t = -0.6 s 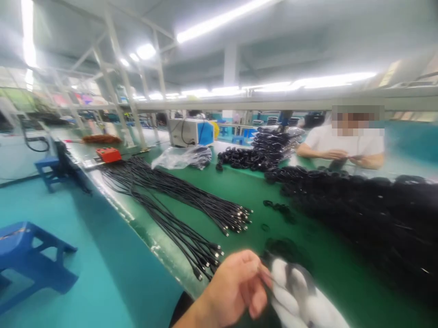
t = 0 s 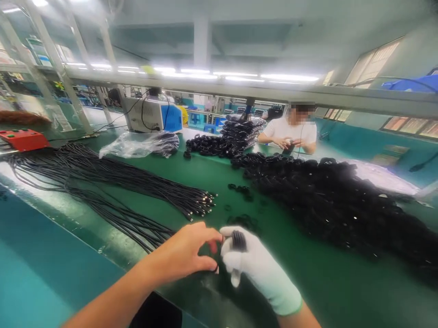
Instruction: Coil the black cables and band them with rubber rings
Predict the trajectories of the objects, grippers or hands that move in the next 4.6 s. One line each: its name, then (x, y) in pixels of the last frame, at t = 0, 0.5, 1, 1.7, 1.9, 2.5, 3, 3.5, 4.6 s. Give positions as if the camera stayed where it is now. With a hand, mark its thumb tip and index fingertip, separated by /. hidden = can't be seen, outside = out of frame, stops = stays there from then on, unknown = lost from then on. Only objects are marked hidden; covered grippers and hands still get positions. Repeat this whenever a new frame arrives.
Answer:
black cable: (239, 242) (226, 256) (248, 248) (236, 247) (227, 247) (222, 242) (220, 242) (215, 248) (221, 247)
black rubber ring: (224, 240) (228, 243) (231, 246) hidden hidden hidden hidden hidden hidden
left hand: (213, 270)/(223, 254) (227, 283)/(226, 253) (221, 252)/(223, 257) (230, 236)/(240, 225) (227, 233)/(235, 227) (224, 247)/(218, 249) (222, 249)/(221, 251) (204, 246)/(219, 236) (212, 231)/(222, 226)
right hand: (226, 258)/(222, 234) (216, 270)/(225, 221) (240, 275)/(230, 243) (243, 225)/(222, 244) (229, 238)/(215, 238) (215, 264)/(212, 236) (217, 257)/(211, 240) (215, 265)/(207, 240) (227, 237)/(214, 235)

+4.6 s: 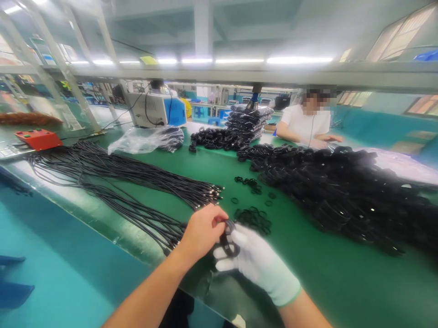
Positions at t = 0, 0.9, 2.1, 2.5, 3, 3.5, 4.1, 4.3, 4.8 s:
black cable: (229, 240) (275, 206) (381, 198) hidden hidden hidden hidden hidden hidden
black cable: hidden hidden hidden hidden hidden hidden hidden (181, 212) (205, 221)
left hand: (220, 224)/(229, 219) (208, 210)/(210, 207) (209, 217)/(210, 215) (210, 213)/(212, 212) (173, 219)/(176, 219) (145, 208)/(147, 202) unknown
right hand: (235, 230)/(221, 228) (269, 212)/(273, 196) (373, 199)/(381, 197) (396, 204)/(403, 203) (232, 234)/(233, 218) (179, 247)/(177, 227) (187, 240)/(184, 240) (199, 226)/(197, 229) (225, 220)/(220, 221)

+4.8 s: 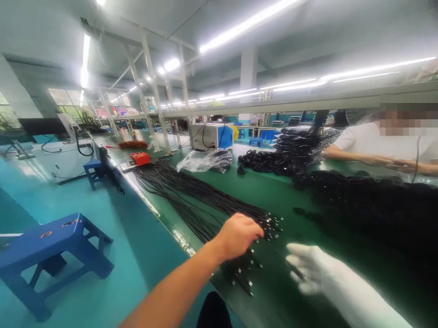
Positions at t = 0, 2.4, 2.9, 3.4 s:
black cable: (277, 252) (229, 167) (249, 190) (354, 265)
left hand: (258, 236)/(262, 237) (210, 136)/(211, 142) (185, 118)/(193, 116) (306, 263)/(311, 270)

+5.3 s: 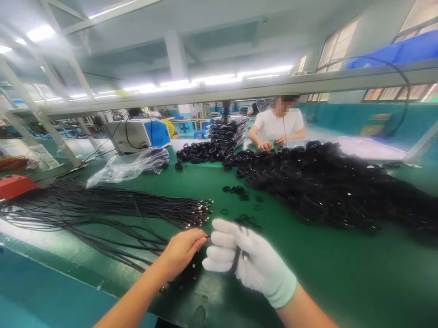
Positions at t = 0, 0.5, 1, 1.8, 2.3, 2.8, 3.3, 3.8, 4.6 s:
black cable: (235, 254) (223, 282) (237, 243) (223, 257) (230, 248) (215, 281) (220, 290) (211, 279) outside
left hand: (207, 240)/(209, 250) (220, 265)/(214, 260) (207, 253)/(211, 258) unknown
right hand: (243, 237)/(222, 230) (218, 269)/(207, 270) (238, 222)/(227, 214) (225, 236)/(215, 230) (229, 230)/(221, 222) (210, 276)/(197, 270) (217, 279)/(207, 281) (215, 287)/(195, 281) outside

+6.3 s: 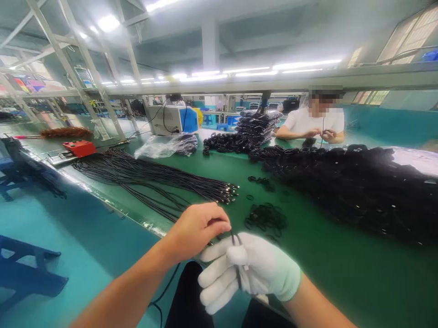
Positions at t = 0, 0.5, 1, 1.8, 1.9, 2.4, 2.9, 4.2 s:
black cable: (237, 260) (247, 244) (249, 247) (242, 272) (248, 257) (233, 304) (246, 258) (243, 282)
left hand: (228, 223)/(231, 230) (233, 266)/(231, 275) (221, 254)/(226, 271) (223, 261)/(225, 282) (220, 273)/(224, 286) (222, 270)/(222, 271) (213, 277)/(219, 284) (232, 255)/(236, 258)
right hand: (233, 252)/(207, 259) (245, 227)/(230, 228) (253, 229)/(247, 232) (247, 252)/(245, 255) (247, 236)/(251, 244) (232, 299)/(222, 301) (248, 236)/(237, 227) (241, 275)/(234, 279)

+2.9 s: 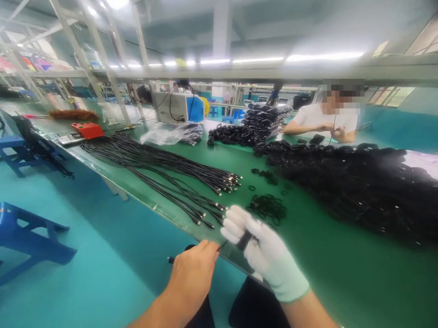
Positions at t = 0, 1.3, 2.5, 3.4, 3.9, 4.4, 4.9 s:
black cable: (244, 239) (240, 259) hidden (239, 247) (246, 229) (244, 231) (277, 211)
left hand: (212, 254)/(217, 261) (232, 235)/(235, 238) unknown
right hand: (248, 219)/(238, 210) (240, 251)/(232, 255) unknown

